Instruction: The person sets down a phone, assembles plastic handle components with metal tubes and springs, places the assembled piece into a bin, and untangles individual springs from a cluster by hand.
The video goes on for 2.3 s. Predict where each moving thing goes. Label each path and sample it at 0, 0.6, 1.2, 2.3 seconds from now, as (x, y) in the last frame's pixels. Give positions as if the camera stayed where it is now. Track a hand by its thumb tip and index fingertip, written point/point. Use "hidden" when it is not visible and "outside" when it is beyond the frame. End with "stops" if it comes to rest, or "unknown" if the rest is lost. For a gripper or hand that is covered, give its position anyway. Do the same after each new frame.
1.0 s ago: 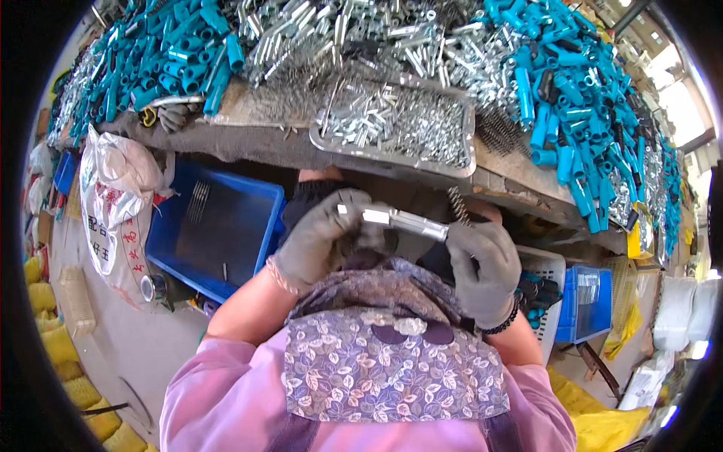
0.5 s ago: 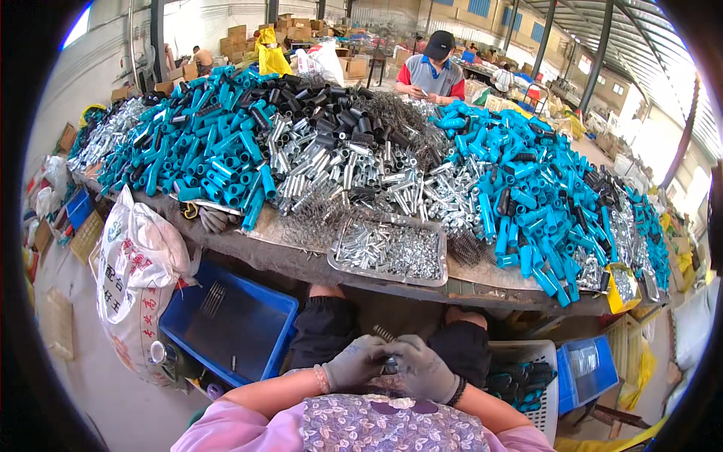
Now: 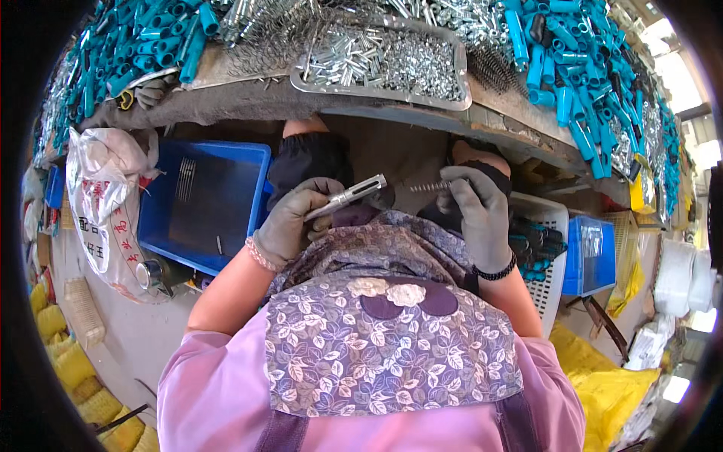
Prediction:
slotted silver metal tube: (347, 197) (349, 206) (338, 155) (350, 177)
dark coil spring: (428, 186) hidden hidden (371, 146)
left hand: (325, 199)/(339, 197) (340, 200)/(352, 200) (321, 165)/(319, 160) (329, 190)/(329, 174)
right hand: (454, 182)/(445, 177) (525, 64)/(507, 49) (455, 52)/(469, 49) (383, 127)/(385, 114)

